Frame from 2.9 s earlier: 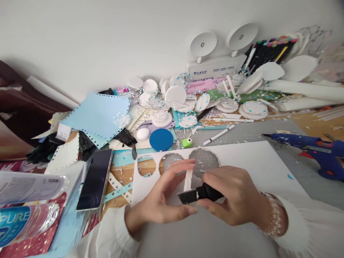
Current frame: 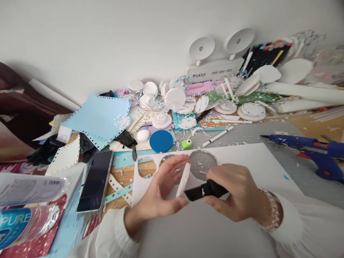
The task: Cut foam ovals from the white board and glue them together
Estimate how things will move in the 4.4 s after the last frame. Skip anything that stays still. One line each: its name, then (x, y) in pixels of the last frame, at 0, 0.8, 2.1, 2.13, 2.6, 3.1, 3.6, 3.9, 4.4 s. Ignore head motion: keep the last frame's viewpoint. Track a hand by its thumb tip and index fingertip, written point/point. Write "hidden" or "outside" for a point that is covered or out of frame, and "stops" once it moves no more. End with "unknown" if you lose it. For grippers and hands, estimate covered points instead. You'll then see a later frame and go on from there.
white foam disc: (183, 181) (192, 187) (187, 188) (187, 191) (186, 182) (179, 186) (176, 180) (178, 174) (187, 195)
black utility knife: (214, 188) (208, 199) (215, 185) (214, 187) (212, 190) (216, 200) (226, 185) (213, 204) (212, 202)
left hand: (189, 207)/(188, 161) (199, 242)/(196, 167) (194, 226)/(190, 168) (193, 229)/(190, 168) (189, 203)/(189, 164) (183, 182)/(178, 170) (175, 170)/(176, 157) (175, 168)/(177, 152) (184, 177)/(193, 168)
right hand: (204, 193)/(213, 190) (197, 206)/(211, 201) (203, 189)/(212, 186) (202, 191)/(212, 187) (201, 196)/(208, 189) (200, 190)/(199, 178) (207, 174)/(214, 181) (197, 189)/(192, 179) (202, 186)/(187, 179)

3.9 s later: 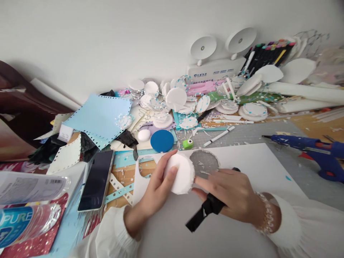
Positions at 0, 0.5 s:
white foam disc: (179, 174) (188, 194)
left hand: (176, 167)/(178, 152) (185, 177)/(194, 168)

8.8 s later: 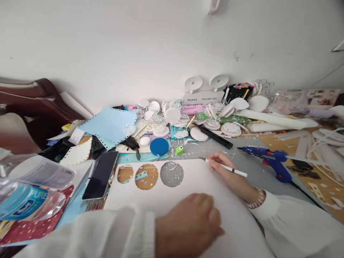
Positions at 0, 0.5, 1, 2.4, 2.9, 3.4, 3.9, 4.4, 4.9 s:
white marker pen: (226, 168) (213, 148) (217, 155) (215, 163) (213, 165) (213, 166) (215, 166) (220, 161) (224, 158)
left hand: (219, 234)/(208, 221) (236, 226)/(231, 204) unknown
right hand: (210, 159)/(210, 161) (194, 149)/(200, 154) (199, 151)/(212, 157) (197, 157)/(208, 163) (194, 160)/(204, 166) (195, 165)/(206, 168) (200, 167)/(209, 168) (206, 166)/(214, 165) (210, 163)/(217, 161)

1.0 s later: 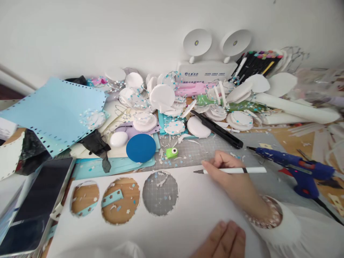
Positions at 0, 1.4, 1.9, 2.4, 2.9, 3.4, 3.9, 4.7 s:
white marker pen: (231, 171) (226, 182) (223, 187) (224, 189) (228, 189) (234, 178) (237, 171) (238, 165)
right hand: (202, 161)/(221, 172) (198, 168)/(214, 179) (193, 174)/(208, 184) (195, 181)/(211, 189) (202, 187)/(217, 192) (211, 183)/(223, 184) (215, 175)/(227, 176) (214, 164)/(227, 168)

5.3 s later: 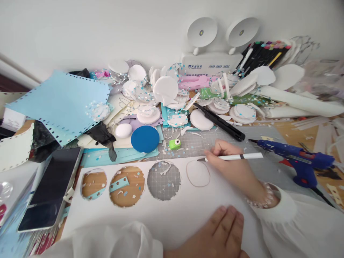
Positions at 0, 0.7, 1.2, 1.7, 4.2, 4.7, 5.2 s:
black utility knife: (221, 123) (221, 123) (221, 123) (221, 123) outside (261, 159) (232, 155)
white marker pen: (231, 157) (259, 159) outside hidden (206, 143) stops
white foam board with round holes: (164, 211) (164, 211) (164, 211) (164, 211) (152, 232) (149, 220) (149, 220)
left hand: (249, 252)/(243, 223) outside unknown
right hand: (205, 152)/(219, 160) (249, 148)/(243, 157) unknown

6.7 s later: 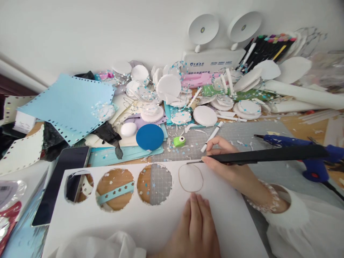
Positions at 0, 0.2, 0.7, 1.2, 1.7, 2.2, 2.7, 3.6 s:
black utility knife: (258, 156) (259, 155) (264, 151) (265, 156) (270, 161) (281, 165) (275, 178) (280, 184)
right hand: (204, 157)/(210, 153) (204, 157)/(212, 153) (209, 151)/(217, 151) (207, 154)/(217, 154) (206, 156)/(214, 156) (228, 151)/(224, 157) (211, 163)/(210, 168) (216, 166)/(218, 174)

